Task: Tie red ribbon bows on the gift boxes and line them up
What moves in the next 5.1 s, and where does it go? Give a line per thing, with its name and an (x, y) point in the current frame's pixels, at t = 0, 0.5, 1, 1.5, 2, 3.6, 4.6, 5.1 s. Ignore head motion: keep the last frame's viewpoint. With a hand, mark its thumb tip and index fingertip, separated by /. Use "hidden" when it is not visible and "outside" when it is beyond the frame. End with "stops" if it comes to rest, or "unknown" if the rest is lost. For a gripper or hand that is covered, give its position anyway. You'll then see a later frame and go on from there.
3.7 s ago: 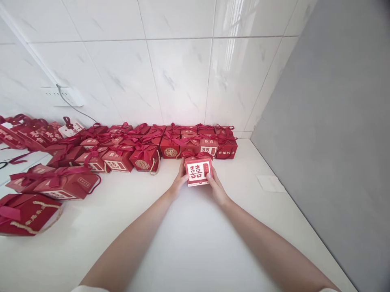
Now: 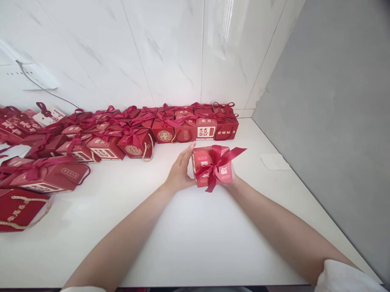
red gift box with ribbon bow: (212, 166) (211, 169) (189, 148) (190, 147) (189, 148) (194, 155) (213, 157) (215, 152)
left hand: (205, 181)/(192, 146) (205, 180)/(196, 151) (168, 145)/(179, 142) (170, 146)/(188, 149) (171, 145)/(191, 150) (182, 160)/(183, 142) (202, 177)/(209, 164) (195, 169)/(213, 168)

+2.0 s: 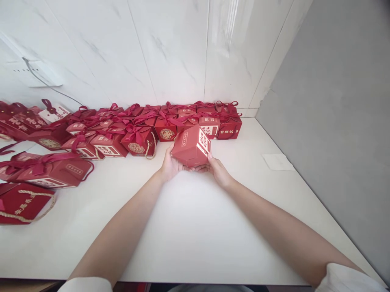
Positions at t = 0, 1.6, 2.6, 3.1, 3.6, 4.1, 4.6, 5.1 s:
red gift box with ribbon bow: (192, 147) (197, 154) (215, 156) (218, 151) (218, 151) (217, 149) (216, 147) (216, 146)
left hand: (173, 143)/(194, 149) (185, 158)/(186, 140) (205, 176)/(212, 163) (198, 168)/(216, 166) (201, 170)/(218, 170) (197, 168)/(218, 167) (197, 167)/(217, 165) (198, 168)/(217, 164)
right hand: (209, 152)/(195, 161) (210, 154)/(204, 144) (222, 145)/(211, 150) (221, 148)/(214, 150) (219, 150)/(214, 151) (221, 148)/(214, 148) stops

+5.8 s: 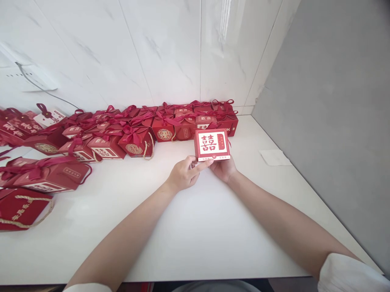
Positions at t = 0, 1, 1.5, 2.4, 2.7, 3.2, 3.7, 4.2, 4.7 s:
red gift box with ribbon bow: (212, 144) (199, 142) (194, 150) (191, 151) (198, 144) (192, 143) stops
left hand: (196, 167)/(212, 161) (189, 156)/(185, 141) (188, 154)/(181, 151) unknown
right hand: (217, 147)/(211, 145) (204, 152)/(207, 139) (205, 152)/(201, 141) (204, 152)/(206, 142) (204, 157)/(215, 137) (206, 152)/(207, 138) (209, 149)/(206, 140) stops

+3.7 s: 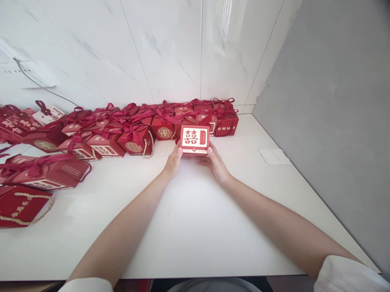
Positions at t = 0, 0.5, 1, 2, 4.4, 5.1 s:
red gift box with ribbon bow: (194, 140) (194, 141) (195, 140) (195, 140) (195, 140) (204, 153)
left hand: (179, 148)/(188, 141) (178, 146)/(187, 141) (178, 146)/(187, 140) (179, 146)/(186, 140) (180, 146)/(186, 138) (197, 172)/(192, 142)
right hand: (209, 147)/(206, 138) (208, 148)/(206, 139) (207, 148)/(206, 139) (208, 148)/(206, 139) (207, 149)/(206, 139) (218, 143)/(207, 144)

